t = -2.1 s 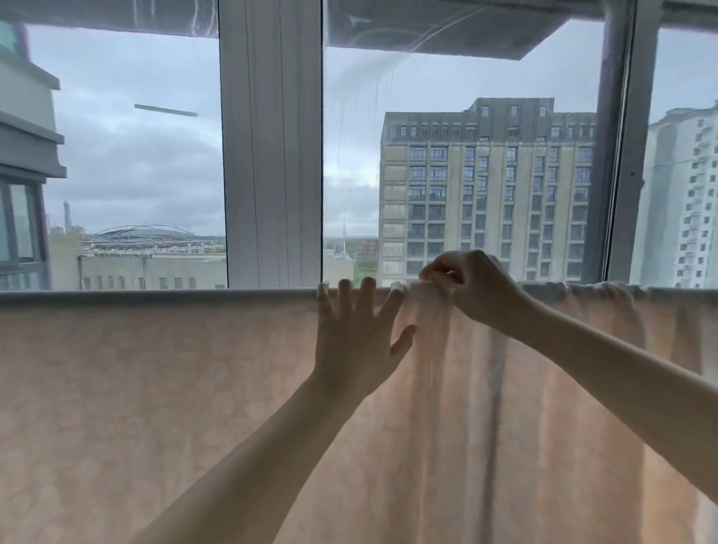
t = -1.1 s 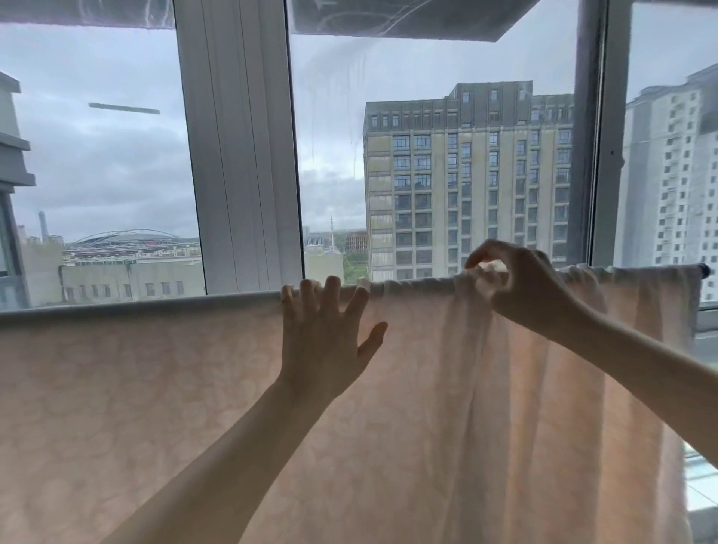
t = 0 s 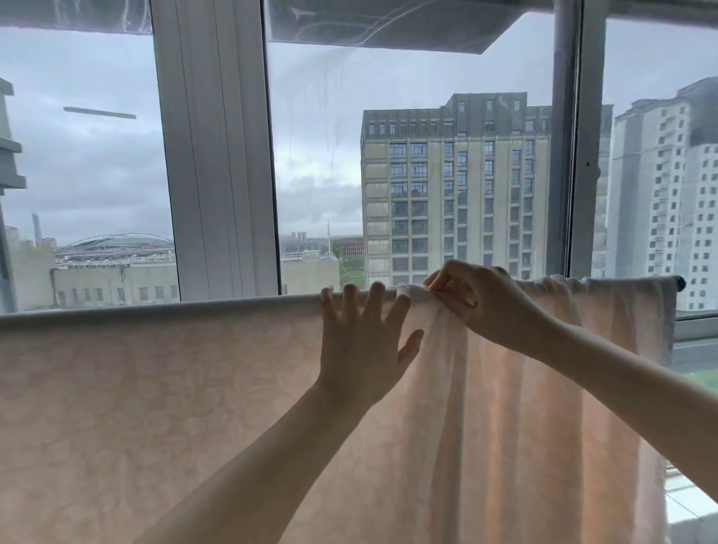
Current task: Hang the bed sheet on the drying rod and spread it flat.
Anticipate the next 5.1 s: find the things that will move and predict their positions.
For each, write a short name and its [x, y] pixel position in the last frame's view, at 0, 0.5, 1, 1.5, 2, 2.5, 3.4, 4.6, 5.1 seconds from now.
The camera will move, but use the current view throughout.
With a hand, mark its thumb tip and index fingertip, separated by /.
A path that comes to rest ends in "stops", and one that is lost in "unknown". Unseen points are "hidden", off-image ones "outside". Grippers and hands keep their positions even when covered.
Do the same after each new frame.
pale pink patterned bed sheet: [174, 421] [190, 431] [210, 433] [231, 428] [234, 418] [240, 429] [283, 410] [365, 389] [368, 385]
left hand: [414, 330]/[392, 295] [409, 325]/[387, 295] [419, 321]/[394, 296] [433, 320]/[407, 295] [432, 319]/[405, 288] [447, 319]/[422, 289] [487, 313]/[461, 280] [526, 316]/[505, 287] [543, 313]/[516, 283]
right hand: [435, 297]/[429, 291] [444, 281]/[440, 279] [493, 266]/[488, 263] [519, 273]/[521, 269] [471, 282]/[464, 276] [505, 284]/[502, 287] [560, 279]/[548, 280] [615, 275]/[601, 268] [617, 245]/[607, 247]

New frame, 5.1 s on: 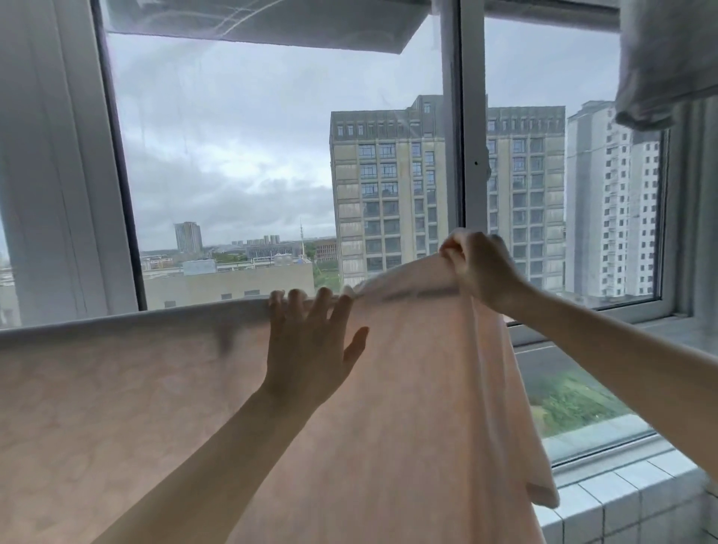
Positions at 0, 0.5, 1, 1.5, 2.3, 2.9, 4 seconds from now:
pale pink patterned bed sheet: [123, 432] [132, 430] [134, 427] [130, 428] [180, 457] [236, 464] [170, 493]
left hand: [360, 329]/[341, 296] [369, 329]/[350, 299] [365, 331]/[347, 298] [369, 329]/[351, 295] [401, 298]/[395, 296] [394, 284]/[392, 289] [394, 275]/[393, 278]
right hand: [445, 250]/[440, 252] [470, 288]/[469, 284] [512, 261]/[503, 258] [452, 277]/[450, 280] [483, 275]/[476, 275] [531, 268]/[536, 273] [499, 282]/[497, 288]

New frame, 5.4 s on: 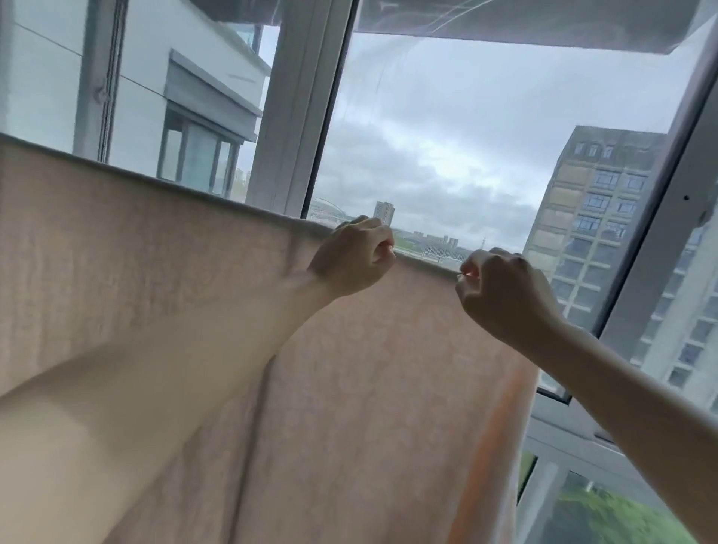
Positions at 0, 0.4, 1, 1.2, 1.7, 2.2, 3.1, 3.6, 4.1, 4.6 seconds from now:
pale pink patterned bed sheet: [123, 297] [132, 291] [135, 278] [129, 285] [146, 342] [142, 317] [128, 307] [138, 297] [164, 276] [176, 271]
left hand: [386, 251]/[386, 256] [357, 240]/[362, 242] [332, 215]/[329, 220] [331, 234]/[329, 238] [279, 213]/[295, 211] [261, 205]/[268, 208] [216, 201]/[228, 196] [209, 185]/[211, 188] [216, 186]/[218, 190] [222, 182]/[225, 184]
right hand: [464, 273]/[465, 275] [433, 266]/[440, 269] [452, 238]/[443, 242] [437, 259]/[428, 260] [366, 247]/[370, 238] [339, 219]/[339, 225] [287, 219]/[283, 213] [299, 206]/[284, 199] [314, 180]/[308, 184] [290, 194]/[298, 203]

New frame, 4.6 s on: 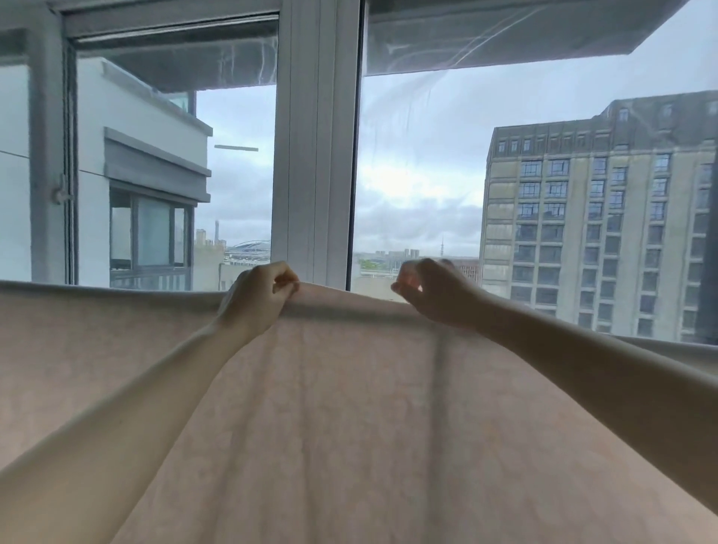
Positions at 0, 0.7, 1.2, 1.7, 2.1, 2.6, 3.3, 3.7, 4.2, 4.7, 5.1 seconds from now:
pale pink patterned bed sheet: [275, 426] [283, 414] [271, 427] [233, 418] [238, 412] [251, 408] [209, 406] [163, 413] [123, 401] [162, 390] [159, 395]
left hand: [294, 284]/[298, 286] [301, 287]/[303, 289] [275, 304]/[280, 305] [268, 292]/[267, 299] [217, 295]/[217, 299] [223, 284]/[227, 288] [141, 294]/[153, 292] [96, 293]/[109, 288] [91, 275]/[94, 277] [127, 270]/[129, 274] [118, 278]/[120, 281]
right hand: [397, 282]/[405, 291] [418, 288]/[414, 295] [414, 302]/[405, 309] [319, 300]/[320, 306] [332, 273]/[333, 278] [336, 292]/[334, 302] [206, 296]/[215, 298] [180, 294]/[184, 296] [170, 272]/[176, 275] [208, 274]/[211, 275] [160, 295]/[171, 297]

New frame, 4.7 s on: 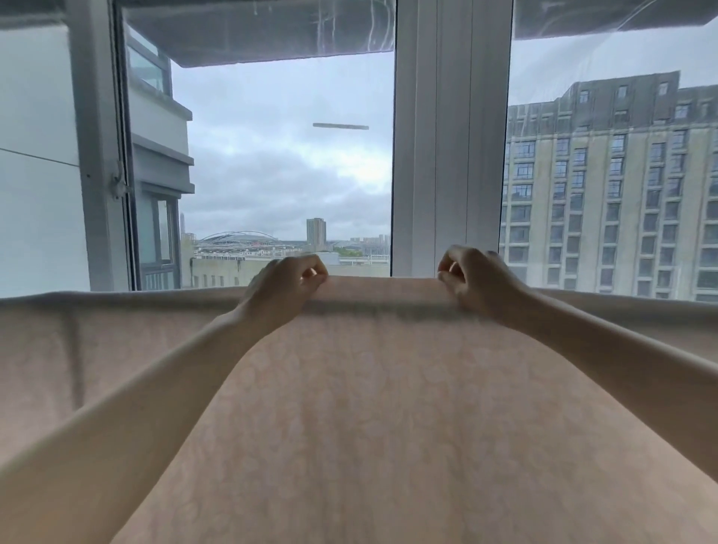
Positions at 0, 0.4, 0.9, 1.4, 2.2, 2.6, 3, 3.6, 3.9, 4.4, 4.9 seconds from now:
pale pink patterned bed sheet: [421, 421] [428, 429] [412, 423] [341, 429] [296, 400] [299, 404] [287, 402] [202, 421] [158, 420] [135, 408] [169, 394]
left hand: [323, 275]/[326, 279] [312, 285]/[315, 289] [235, 297]/[243, 297] [170, 311]/[181, 295] [187, 267]/[188, 268] [173, 305]/[179, 297] [164, 311]/[175, 297] [136, 302]/[138, 297] [67, 309]/[74, 296] [25, 292]/[13, 294] [58, 288]/[47, 285]
right hand: [441, 275]/[440, 276] [400, 305]/[403, 305] [365, 303]/[371, 307] [260, 304]/[265, 295] [270, 252]/[273, 258] [284, 278]/[286, 286] [247, 288]/[252, 292] [133, 299]/[144, 292] [122, 306]/[135, 297] [127, 280]/[130, 281] [156, 281]/[155, 286]

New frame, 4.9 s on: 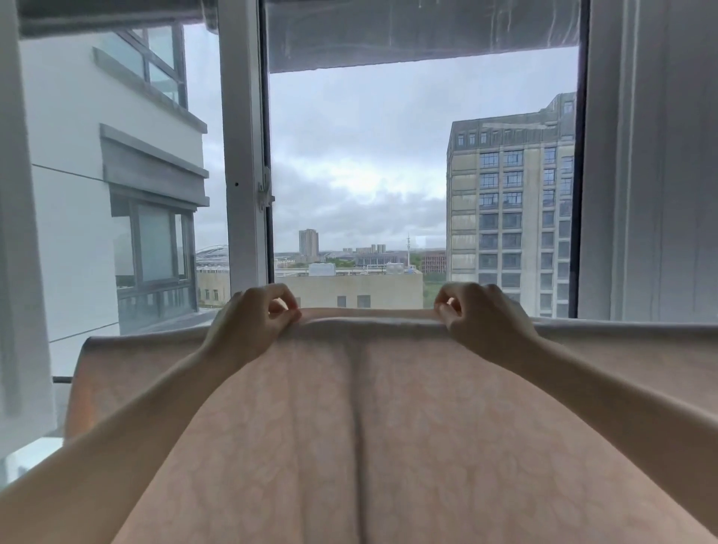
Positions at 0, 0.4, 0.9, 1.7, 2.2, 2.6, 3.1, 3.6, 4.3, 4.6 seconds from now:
pale pink patterned bed sheet: [533, 449] [513, 441] [426, 460] [281, 478] [299, 448] [264, 447] [237, 440] [263, 427] [233, 448] [238, 477]
left hand: [301, 314]/[296, 312] [283, 317]/[273, 330] [212, 325]/[198, 346] [119, 341]/[122, 343] [119, 320]/[123, 330] [88, 367]/[92, 348] [73, 330]/[77, 335] [102, 335]/[107, 335] [82, 362]/[91, 365] [73, 426]/[79, 428]
right hand: [438, 303]/[435, 309] [413, 312]/[426, 331] [299, 325]/[305, 318] [202, 330]/[217, 338] [241, 304]/[246, 317] [205, 323]/[221, 332] [171, 316]/[172, 322] [199, 310]/[204, 315] [152, 343]/[161, 342] [126, 374]/[112, 358]

